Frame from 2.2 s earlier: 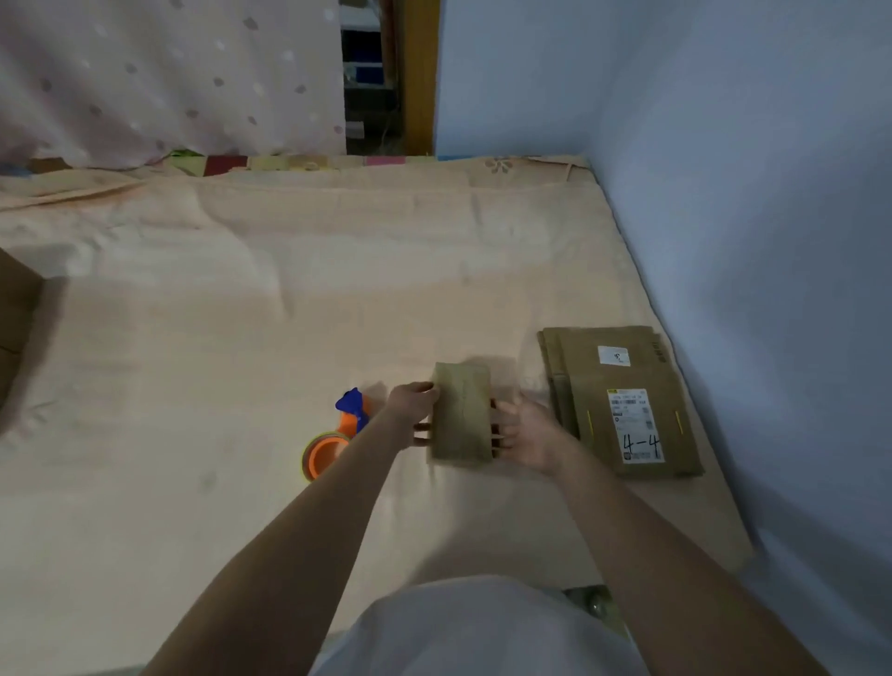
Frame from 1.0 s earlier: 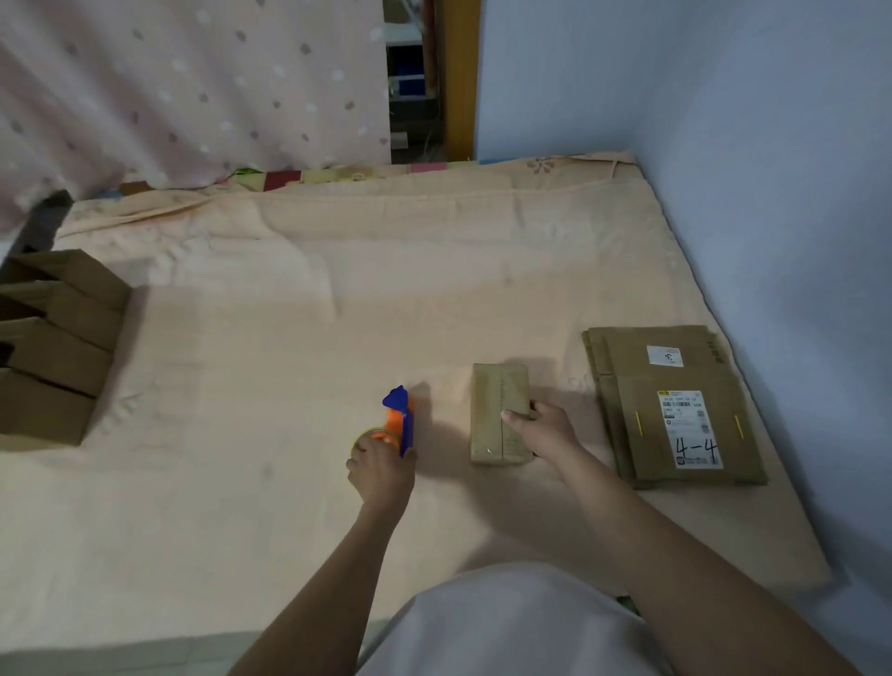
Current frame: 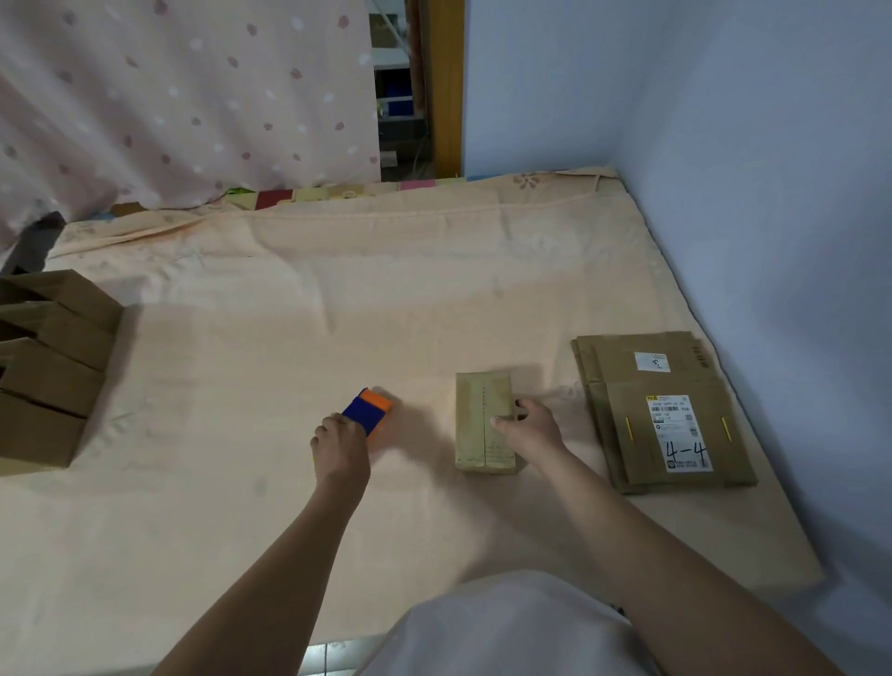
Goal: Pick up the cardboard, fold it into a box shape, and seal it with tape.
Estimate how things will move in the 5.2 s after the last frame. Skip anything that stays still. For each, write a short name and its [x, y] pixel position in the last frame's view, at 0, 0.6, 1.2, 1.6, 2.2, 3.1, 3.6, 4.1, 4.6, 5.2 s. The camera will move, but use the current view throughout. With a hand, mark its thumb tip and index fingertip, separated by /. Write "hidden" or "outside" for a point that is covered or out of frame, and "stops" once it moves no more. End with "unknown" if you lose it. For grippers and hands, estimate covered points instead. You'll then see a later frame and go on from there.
blue and orange tape dispenser: [357, 421] [384, 395] [405, 417] [418, 439] [424, 459] [421, 462] [423, 461] [432, 462] stops
left hand: [349, 451]/[337, 430] [369, 426]/[363, 390] [367, 454]/[380, 403] [382, 477]/[387, 430] [383, 493]/[402, 448] [384, 490]/[404, 448] [386, 488]/[406, 448] [392, 487]/[414, 450] stops
right hand: [497, 416]/[507, 403] [504, 359]/[500, 350] [468, 402]/[459, 402] [497, 434]/[483, 437] [511, 450]/[517, 457] [524, 453]/[524, 465] [523, 451]/[525, 460] [528, 454]/[536, 465] [493, 453]/[512, 459] [494, 453]/[516, 459]

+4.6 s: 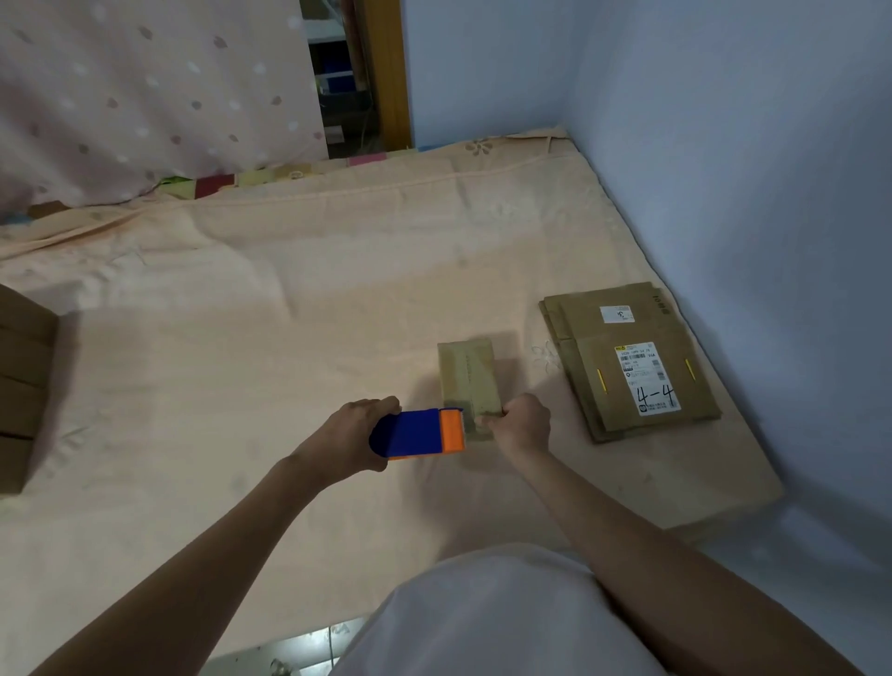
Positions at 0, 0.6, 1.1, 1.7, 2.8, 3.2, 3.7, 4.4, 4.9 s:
blue and orange tape dispenser: [415, 433] [415, 430] [380, 434] [377, 434] [360, 422] stops
left hand: [378, 460]/[393, 425] [378, 456]/[392, 420] [343, 456]/[360, 424] [345, 457]/[385, 415] [372, 461]/[386, 435] [439, 427]/[443, 431] [438, 428]/[437, 429] [438, 421]/[448, 445] [435, 440]/[456, 419]
right hand: [474, 418]/[493, 422] [475, 418]/[497, 421] [478, 418]/[505, 424] [480, 419]/[509, 418] [481, 418]/[508, 417] [482, 419]/[508, 419] [479, 419]/[509, 418] [480, 417]/[506, 417] [523, 430]/[491, 397]

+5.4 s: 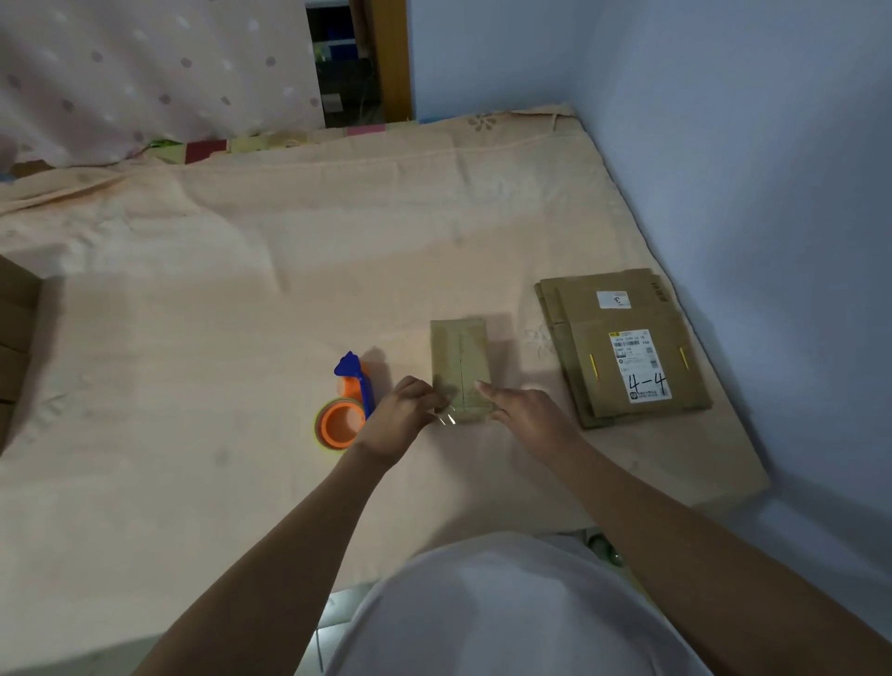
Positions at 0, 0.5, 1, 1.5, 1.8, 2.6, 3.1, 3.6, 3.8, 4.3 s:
left hand: [434, 420]/[443, 402] [417, 419]/[444, 399] [440, 421]/[442, 406] [444, 424]/[444, 400] [448, 418]/[448, 397] [438, 411]/[442, 405] [452, 408]/[445, 406] [440, 375]/[433, 328] [460, 340]/[460, 297] [425, 329]/[434, 331]
right hand: [488, 416]/[478, 379] [518, 407]/[486, 378] [475, 413]/[479, 380] [485, 418]/[479, 381] [474, 408]/[477, 385] [493, 412]/[481, 386] [481, 417]/[482, 388] [498, 424]/[495, 409] [468, 434]/[456, 429] [494, 393]/[483, 395]

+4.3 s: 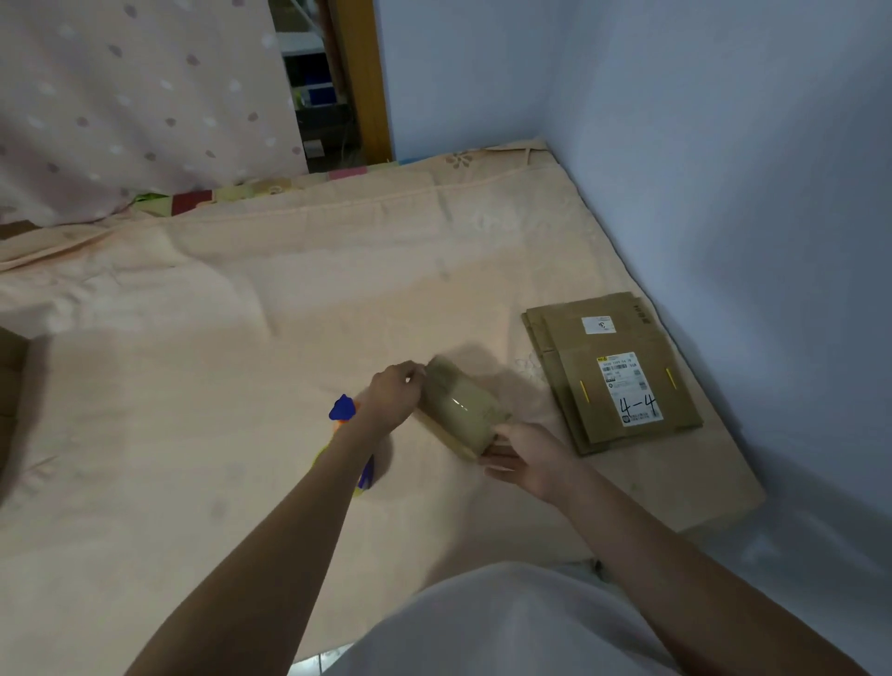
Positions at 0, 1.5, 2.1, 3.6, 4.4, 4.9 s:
blue and orange tape dispenser: [346, 442] [346, 442] [340, 442] [338, 412] [367, 426] [378, 442]
left hand: [417, 369]/[426, 369] [426, 419]/[418, 397] [373, 444]/[350, 437] [328, 447]/[321, 411] [337, 465]/[344, 413] [345, 476]/[356, 422]
right hand: [489, 428]/[478, 431] [468, 413]/[475, 389] [443, 423]/[446, 376] [451, 416]/[446, 380] [427, 391]/[420, 402] [438, 414]/[433, 420]

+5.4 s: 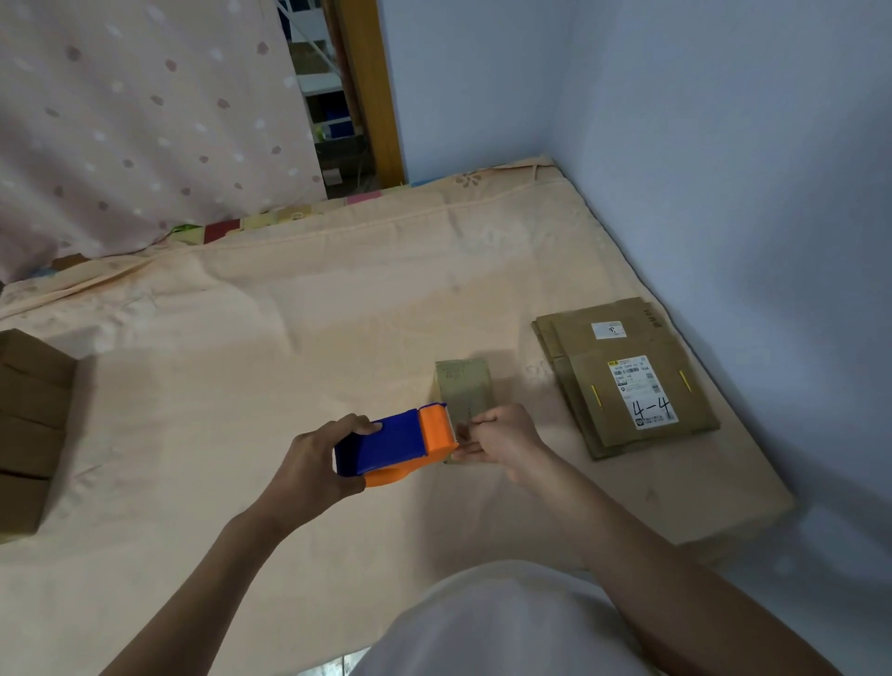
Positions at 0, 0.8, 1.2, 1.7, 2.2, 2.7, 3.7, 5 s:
blue and orange tape dispenser: [394, 445] [417, 442] [391, 453] [396, 450] [403, 456] [400, 455] [399, 452] [389, 462]
left hand: [358, 485]/[376, 428] [390, 473]/[396, 429] [356, 478]/[372, 439] [349, 475]/[390, 421] [360, 482]/[399, 428] [361, 486]/[395, 428] [357, 474]/[394, 423] [360, 481]/[386, 435]
right hand: [463, 432]/[463, 435] [489, 422]/[487, 424] [515, 428]/[514, 436] [504, 432]/[511, 437] [518, 428]/[520, 434] [520, 421]/[532, 441] [513, 427]/[529, 437] [490, 446]/[493, 446]

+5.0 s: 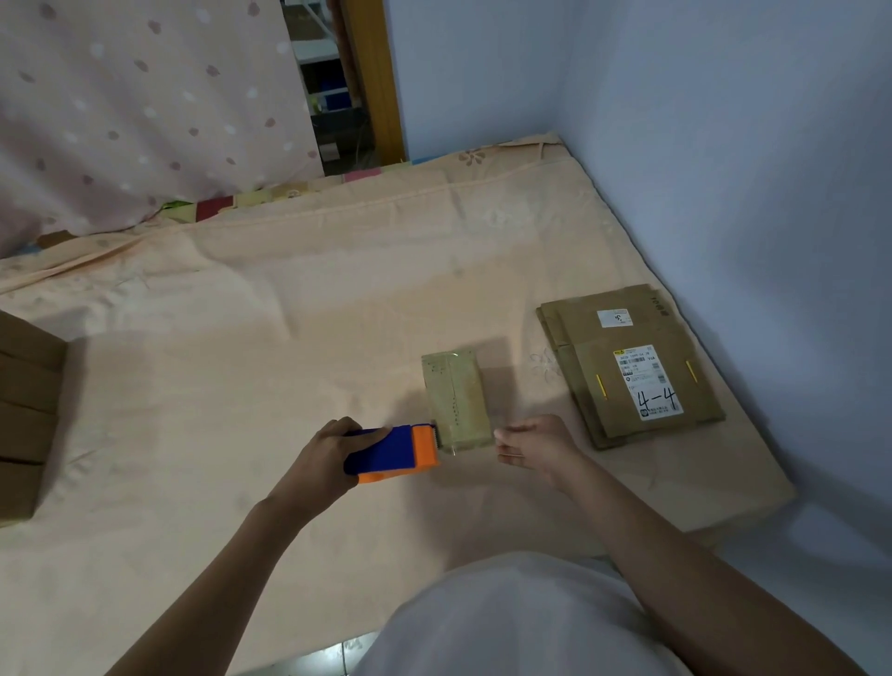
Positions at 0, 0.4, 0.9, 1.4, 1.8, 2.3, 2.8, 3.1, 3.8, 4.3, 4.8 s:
blue and orange tape dispenser: [390, 453] [396, 454] [396, 454] [400, 454] [397, 454] [392, 452] [376, 457] [395, 453] [356, 441] stops
left hand: [361, 472]/[387, 425] [368, 473]/[393, 426] [371, 473]/[393, 425] [377, 474]/[398, 425] [368, 471]/[394, 423] [355, 479]/[387, 423] [343, 469]/[378, 426] [382, 454]/[403, 428] [382, 477]/[389, 448] [436, 444]/[438, 439] [439, 447]/[435, 446]
right hand: [493, 437]/[496, 437] [507, 432]/[506, 436] [502, 426]/[517, 428] [479, 421]/[495, 429] [461, 423]/[459, 367] [452, 430]/[456, 369] stops

